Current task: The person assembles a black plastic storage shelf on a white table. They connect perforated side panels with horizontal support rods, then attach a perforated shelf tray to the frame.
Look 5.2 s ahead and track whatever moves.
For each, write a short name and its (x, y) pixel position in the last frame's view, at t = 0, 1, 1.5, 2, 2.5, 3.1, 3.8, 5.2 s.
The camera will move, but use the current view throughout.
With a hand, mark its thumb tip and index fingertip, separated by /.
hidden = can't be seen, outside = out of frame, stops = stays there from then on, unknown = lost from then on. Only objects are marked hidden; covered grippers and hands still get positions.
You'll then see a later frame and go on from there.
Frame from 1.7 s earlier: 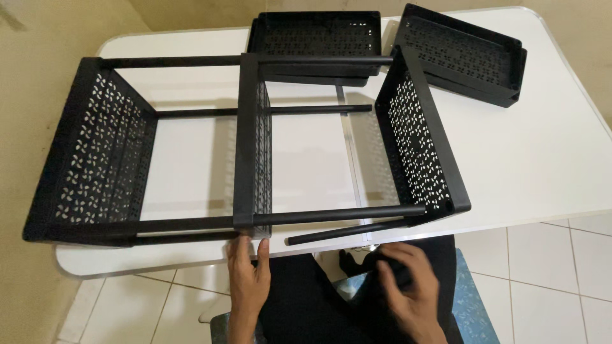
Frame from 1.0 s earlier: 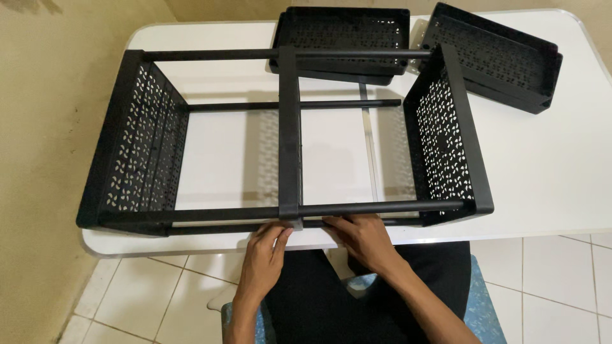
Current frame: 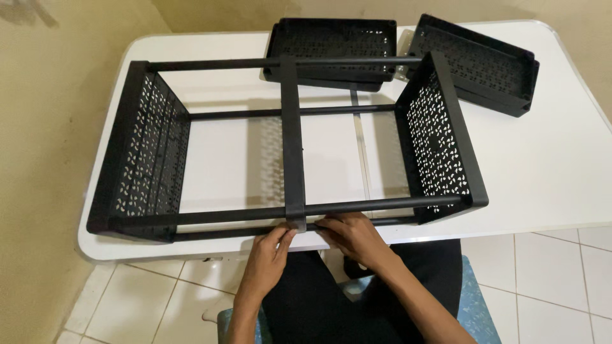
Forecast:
black plastic shelf frame: (291, 143) (308, 139) (304, 133) (304, 132) (301, 133) (303, 132) (304, 133) (280, 141)
left hand: (295, 231)/(296, 231) (413, 208)/(415, 196) (411, 208)/(410, 196) (410, 208)/(410, 197) (408, 209)/(407, 198) (409, 206)/(408, 194) (410, 208)/(411, 198) (233, 195)/(261, 164)
right hand: (320, 234)/(318, 221) (501, 189)/(488, 156) (492, 189)/(481, 159) (490, 194)/(473, 165) (488, 195)/(469, 169) (486, 198)/(469, 173) (483, 199)/(468, 174) (474, 190)/(440, 171)

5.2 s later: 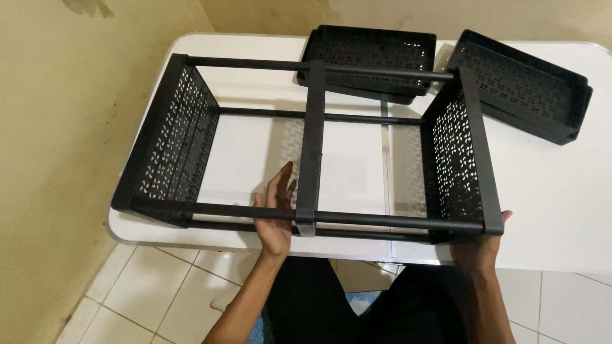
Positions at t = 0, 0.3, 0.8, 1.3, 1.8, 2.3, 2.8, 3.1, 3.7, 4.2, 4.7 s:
black plastic shelf frame: (310, 148) (312, 146) (311, 150) (329, 127) (311, 153) stops
black perforated shelf tray: (463, 155) (466, 153) (462, 156) (478, 160) (475, 168) (476, 162) (476, 164) stops
left hand: (261, 198)/(289, 169) (285, 198)/(311, 177) (292, 201)/(306, 185) (350, 167)/(339, 173) (438, 77)/(424, 72) (439, 73)/(424, 75) (435, 75)/(426, 75) (431, 77)/(425, 76) (438, 74)/(426, 74) stops
right hand: (508, 215)/(471, 192) (487, 214)/(465, 194) (487, 216)/(472, 197) (520, 141)/(508, 119) (469, 109)/(488, 62) (468, 104)/(485, 58) (469, 105)/(484, 57) (469, 104)/(483, 56) (467, 108)/(484, 61) stops

